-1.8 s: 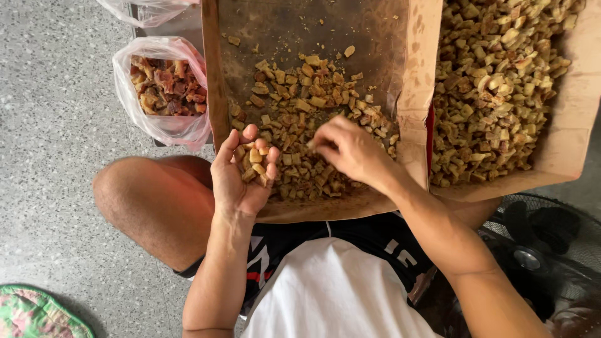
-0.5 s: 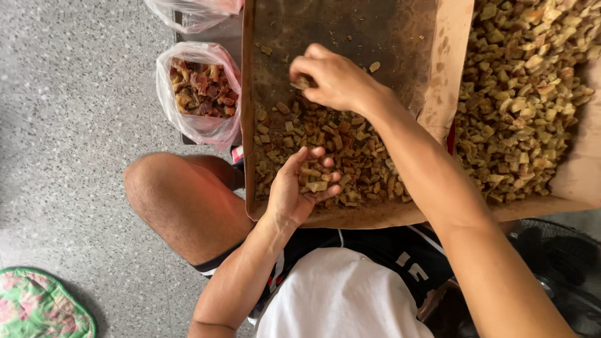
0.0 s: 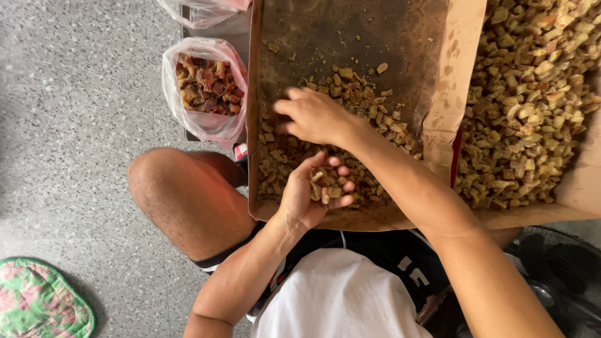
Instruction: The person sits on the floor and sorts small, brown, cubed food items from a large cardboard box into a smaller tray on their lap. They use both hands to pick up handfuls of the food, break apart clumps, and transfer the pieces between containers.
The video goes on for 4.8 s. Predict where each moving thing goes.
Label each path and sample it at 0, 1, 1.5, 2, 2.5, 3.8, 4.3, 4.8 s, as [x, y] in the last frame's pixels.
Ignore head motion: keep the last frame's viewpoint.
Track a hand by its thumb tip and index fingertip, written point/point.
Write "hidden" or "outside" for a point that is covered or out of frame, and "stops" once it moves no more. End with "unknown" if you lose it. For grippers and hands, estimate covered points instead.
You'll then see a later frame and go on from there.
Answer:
handful of brown food cubes: [325, 184] [315, 203] [302, 198] [334, 187] [576, 141] hidden hidden hidden
left hand: [319, 152]/[337, 162] [308, 172]/[323, 176] [291, 172]/[306, 174] [319, 164]/[333, 161] [580, 100]/[581, 82] [326, 127]/[328, 111] [311, 122]/[313, 114] [317, 120]/[324, 113]
right hand: [286, 127]/[280, 112] [293, 128]/[287, 123] [282, 124]/[282, 119] [362, 173]/[358, 163] [588, 151]/outside [372, 170]/[362, 156] [333, 168]/[325, 147] [387, 155]/[367, 138]

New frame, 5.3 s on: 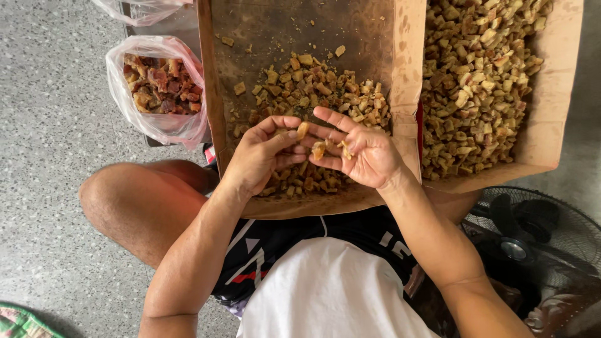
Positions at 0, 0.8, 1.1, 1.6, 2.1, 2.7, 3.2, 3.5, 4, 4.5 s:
handful of brown food cubes: [319, 146] [305, 151] [290, 149] [279, 151] [291, 158] [269, 146] [262, 140] [260, 139] [263, 142] [290, 158]
left hand: [292, 131]/[297, 124] [292, 130]/[304, 128] [279, 124]/[301, 129] [277, 124]/[296, 128] [284, 130]/[306, 134] [262, 117]/[276, 121] [255, 114]/[272, 118] [252, 111]/[269, 115] [255, 114]/[273, 113] [285, 129]/[302, 136]
right hand: [350, 146]/[317, 111] [352, 159]/[335, 106] [351, 162]/[337, 105] [342, 153]/[334, 110] [309, 164]/[308, 120] [339, 102]/[334, 97] [338, 110]/[333, 98] [314, 70]/[311, 64] [322, 63]/[316, 51] [305, 85]/[277, 77]

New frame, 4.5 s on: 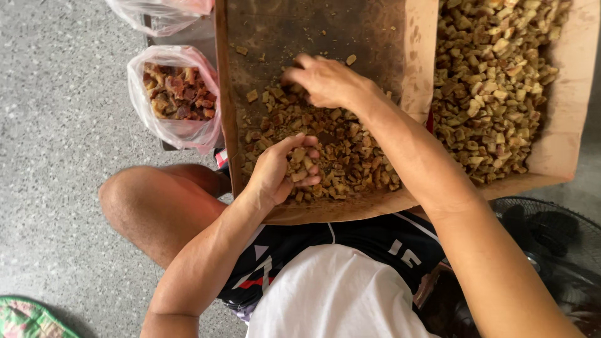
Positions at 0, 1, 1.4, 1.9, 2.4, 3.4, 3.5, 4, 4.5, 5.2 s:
handful of brown food cubes: [300, 163] [303, 177] [311, 190] [310, 182] [301, 175] [289, 163] [290, 162] [288, 161] [284, 157] [425, 146]
left hand: [297, 135]/[313, 142] [303, 151]/[316, 159] [313, 159]/[322, 172] [309, 155]/[322, 167] [293, 148]/[306, 159] [281, 138]/[295, 150] [280, 137]/[294, 149] [279, 136]/[292, 149] [270, 131]/[286, 140] [457, 178]/[470, 146]
right hand: [318, 93]/[291, 84] [307, 101]/[302, 88] [301, 105]/[290, 98] [303, 119]/[293, 114] [279, 103]/[271, 97] [335, 70]/[337, 58] [329, 79]/[335, 68] [328, 95]/[333, 80] [350, 92]/[349, 97] [424, 135]/[414, 132]

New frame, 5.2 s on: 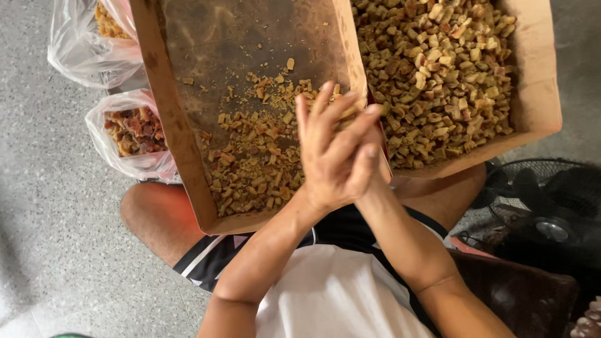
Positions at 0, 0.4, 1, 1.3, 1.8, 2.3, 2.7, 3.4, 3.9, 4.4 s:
handful of brown food cubes: [346, 117] [478, 40] hidden hidden hidden hidden hidden hidden hidden hidden
left hand: [365, 144]/[368, 107] [266, 144]/[265, 136] [262, 151]/[260, 146] [233, 148]/[232, 139] [263, 150]/[259, 147] [233, 114]/[239, 120] [246, 134]/[240, 130] [263, 155]/[264, 153] [272, 150]/[271, 154] [275, 157]/[266, 148]
right hand: [360, 107]/[344, 106] [476, 32]/[482, 8] [297, 167]/[295, 163] [321, 117]/[316, 114] [299, 134]/[296, 132] [295, 152]/[305, 147] [277, 128]/[272, 117] [292, 164]/[294, 153] [312, 115]/[308, 121] [300, 128]/[299, 128]

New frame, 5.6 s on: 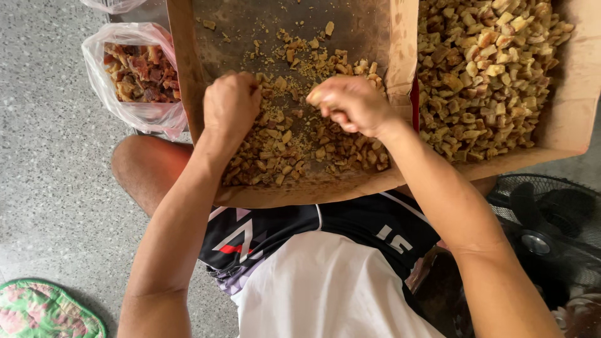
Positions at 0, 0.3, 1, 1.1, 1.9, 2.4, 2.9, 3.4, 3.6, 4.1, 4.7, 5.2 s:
handful of brown food cubes: [329, 100] [345, 86] [330, 97] [333, 98] [361, 116] [380, 121] [493, 81] hidden hidden hidden hidden hidden
handful of brown food cubes: hidden [236, 99] [259, 108] [250, 97] [273, 113] hidden hidden hidden hidden hidden hidden hidden
left hand: [259, 86]/[257, 83] [240, 66]/[245, 85] [271, 85]/[266, 88] [258, 83]/[254, 87] [289, 115]/[282, 113] [371, 143]/[371, 115] [268, 177]/[260, 168] [254, 117]/[257, 109] [263, 99]/[255, 88] [257, 75]/[263, 74] [218, 58]/[231, 51] [226, 64]/[239, 57]
right hand: [322, 97]/[315, 101] [330, 69]/[323, 68] [324, 100]/[326, 94] [321, 107]/[323, 97] [363, 86]/[358, 103] [396, 94]/[391, 99] [466, 78]/[472, 65] [315, 121]/[303, 120] [320, 110]/[317, 103] [286, 165]/[283, 165] [270, 156]/[264, 155] [265, 155]/[265, 145]

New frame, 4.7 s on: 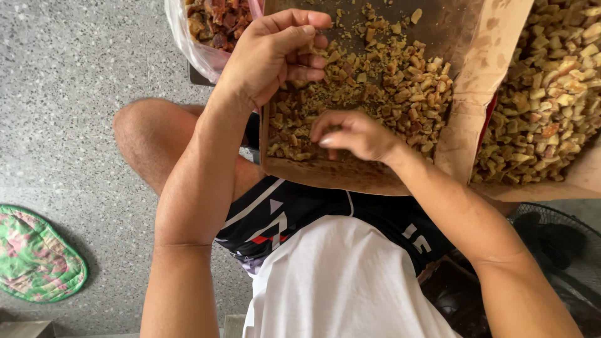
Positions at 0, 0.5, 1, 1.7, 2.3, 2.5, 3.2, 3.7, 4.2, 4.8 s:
handful of brown food cubes: hidden hidden hidden hidden [330, 69] [315, 68] [304, 59] [332, 73] [328, 76] [342, 110]
small tan food cube: [416, 16] [416, 16] [416, 16] [416, 16] [416, 16] [416, 16] [423, 5] [360, 39] hidden hidden
left hand: [309, 27]/[322, 23] [311, 36]/[326, 32] [318, 35]/[332, 32] [321, 70]/[319, 67] [334, 58]/[337, 67] [311, 27]/[335, 51] [302, 15]/[320, 34] [315, 25]/[348, 40] [328, 34]/[339, 54] [355, 73]/[372, 89]
right hand: [323, 144]/[315, 141] [310, 140]/[311, 130] [313, 160]/[288, 155] [385, 79]/[383, 82] [392, 78]/[390, 76] [389, 33]/[390, 43] [421, 14]/[426, 16] [359, 54]/[359, 42] [388, 72]/[394, 66] [405, 95]/[391, 86]

